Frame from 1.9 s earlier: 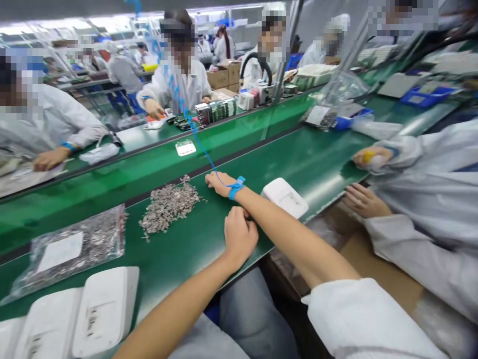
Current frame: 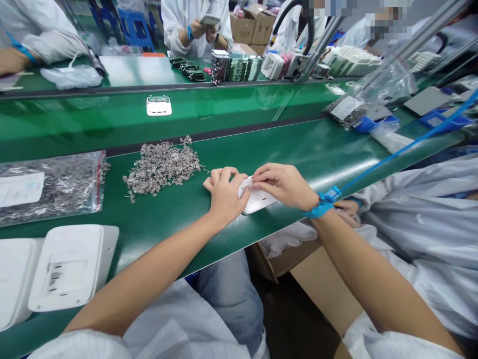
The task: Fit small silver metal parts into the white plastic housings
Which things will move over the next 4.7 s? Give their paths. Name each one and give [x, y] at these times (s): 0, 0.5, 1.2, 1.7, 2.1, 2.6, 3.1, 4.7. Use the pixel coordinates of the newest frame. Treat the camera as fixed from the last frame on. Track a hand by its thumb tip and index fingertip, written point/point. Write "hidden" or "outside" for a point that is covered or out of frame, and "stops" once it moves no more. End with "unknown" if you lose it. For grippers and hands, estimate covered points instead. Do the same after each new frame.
white plastic housing: [256, 195] [257, 196] [253, 195] [253, 195] [254, 196] [254, 195] [254, 196] [173, 245]
left hand: [245, 185]/[247, 182] [247, 184]/[247, 187] [240, 183]/[241, 184] [244, 185]/[240, 185] [243, 186]/[241, 190] [244, 186]/[240, 190] [243, 185]/[239, 187] [156, 253]/[145, 258]
right hand: [253, 183]/[252, 187] [251, 183]/[251, 188] [250, 182]/[249, 184] [256, 190]/[249, 189] [255, 190]/[248, 190] [254, 190]/[248, 190] [254, 188]/[249, 188] [221, 176]/[218, 178]

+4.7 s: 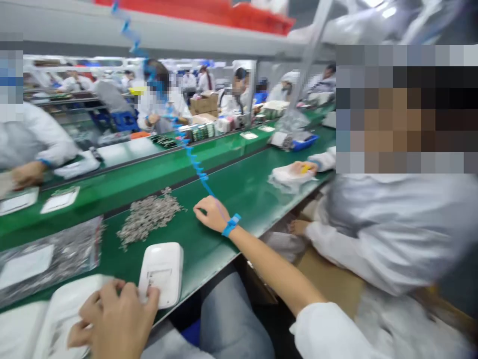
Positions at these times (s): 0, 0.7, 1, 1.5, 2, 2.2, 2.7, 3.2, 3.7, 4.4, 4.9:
white plastic housing: [161, 274] [133, 259] stops
left hand: [149, 290]/[140, 299] [210, 207]/[211, 201] [201, 196]/[199, 191] [204, 193]/[207, 193] [202, 193]/[205, 194] [204, 192]/[207, 193] [198, 195]/[201, 195] [205, 195]/[209, 198] [204, 192]/[208, 194] [205, 192]/[209, 196] [205, 188]/[207, 193]
right hand: [196, 211]/[195, 213] [190, 207]/[195, 210] [199, 190]/[202, 190] [200, 189]/[202, 188] [201, 189]/[200, 190] [203, 188]/[205, 189] [198, 192]/[203, 193] [202, 193]/[204, 195] [202, 185]/[211, 192] [204, 189]/[204, 191] [202, 186]/[203, 186]

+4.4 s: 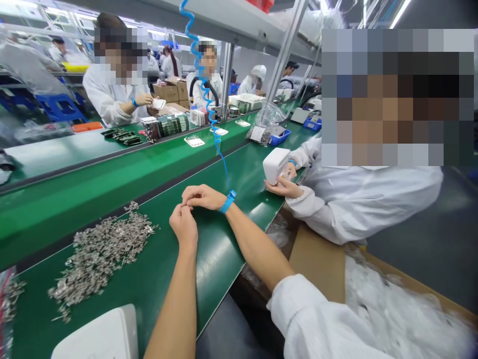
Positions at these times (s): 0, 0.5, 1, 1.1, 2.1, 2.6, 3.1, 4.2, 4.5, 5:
white plastic housing: [99, 340] [99, 340] [99, 340] [99, 340] outside outside outside stops
white plastic housing: hidden hidden hidden hidden hidden hidden [243, 199] [213, 249] [208, 250] [208, 250]
left hand: [186, 207]/[191, 211] [185, 202]/[188, 207] [188, 208]/[190, 213] [188, 209]/[189, 215] outside outside [159, 272]/[152, 263] [196, 244]/[191, 248] stops
right hand: [186, 205]/[185, 206] [181, 199]/[182, 199] [184, 193]/[185, 195] [183, 193]/[184, 195] [183, 207]/[182, 206] [182, 204]/[188, 208] [236, 206]/[234, 206] [200, 238]/[200, 240] [207, 249]/[198, 251] [205, 250]/[200, 253]

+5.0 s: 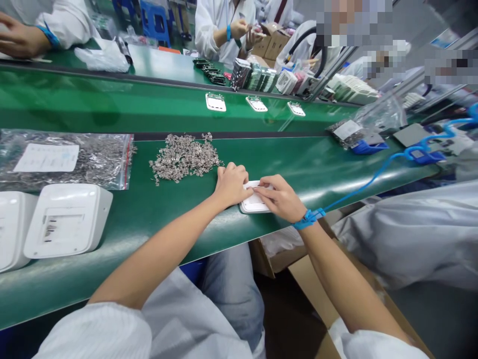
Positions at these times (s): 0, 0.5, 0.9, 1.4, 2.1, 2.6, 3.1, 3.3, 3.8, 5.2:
white plastic housing: [255, 197] [255, 202] [160, 223] [142, 219] stops
handful of small silver metal parts: hidden hidden hidden hidden [234, 149] [239, 146] [238, 149] [238, 151] [240, 153] [221, 148]
left hand: [251, 188]/[244, 187] [239, 196]/[233, 195] [130, 232]/[122, 243] [230, 161]/[233, 155] [233, 150]/[232, 150] [237, 147]/[236, 148] [236, 148]/[238, 150] [236, 150]/[238, 152] [236, 153]/[241, 155] [231, 143]/[228, 140]
right hand: [260, 195]/[253, 195] [280, 178]/[273, 178] [225, 158]/[219, 158] [232, 161]/[232, 163] [240, 150]/[238, 145] [247, 142]/[243, 143] [248, 146]/[237, 146] [247, 147]/[238, 149] [251, 150]/[244, 155] [234, 151]/[233, 150]

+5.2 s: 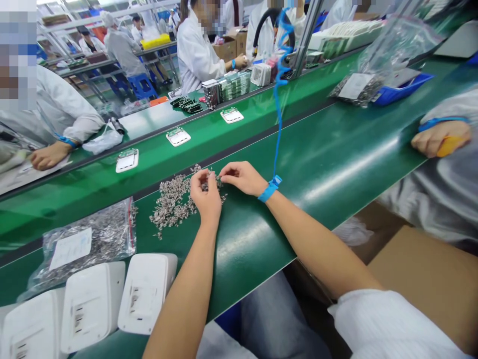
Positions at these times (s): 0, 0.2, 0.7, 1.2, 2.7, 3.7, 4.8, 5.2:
handful of small silver metal parts: [205, 183] [206, 183] [215, 184] stops
left hand: [212, 174]/[209, 172] [210, 177]/[207, 170] [220, 178]/[221, 178] [221, 179]/[219, 177] [220, 183]/[221, 183] [219, 181]/[222, 185] [222, 181]/[219, 177] [222, 183]/[216, 172]
right hand: [221, 179]/[220, 178] [222, 176]/[222, 175] [225, 171]/[225, 168] [229, 170]/[223, 175] [230, 174]/[227, 177] [223, 177]/[229, 173] [225, 176]/[225, 179] [222, 181]/[220, 179]

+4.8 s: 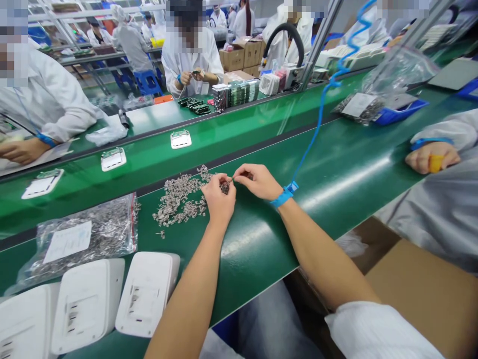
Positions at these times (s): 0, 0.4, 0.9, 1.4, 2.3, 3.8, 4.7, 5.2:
handful of small silver metal parts: [225, 186] [226, 187] [228, 189] [229, 188] [236, 188] [230, 189] [223, 189] hidden
left hand: [231, 183]/[229, 179] [230, 185]/[225, 174] [233, 185]/[233, 180] [233, 185]/[236, 188] [234, 185]/[238, 188] [236, 184]/[239, 184] [231, 180]/[233, 182] [227, 182]/[230, 185]
right hand: [234, 179]/[233, 182] [232, 183]/[229, 181] [238, 176]/[236, 182] [235, 176]/[238, 179] [246, 176]/[240, 180] [237, 175]/[237, 178] [238, 178]/[240, 178] [228, 180]/[235, 179]

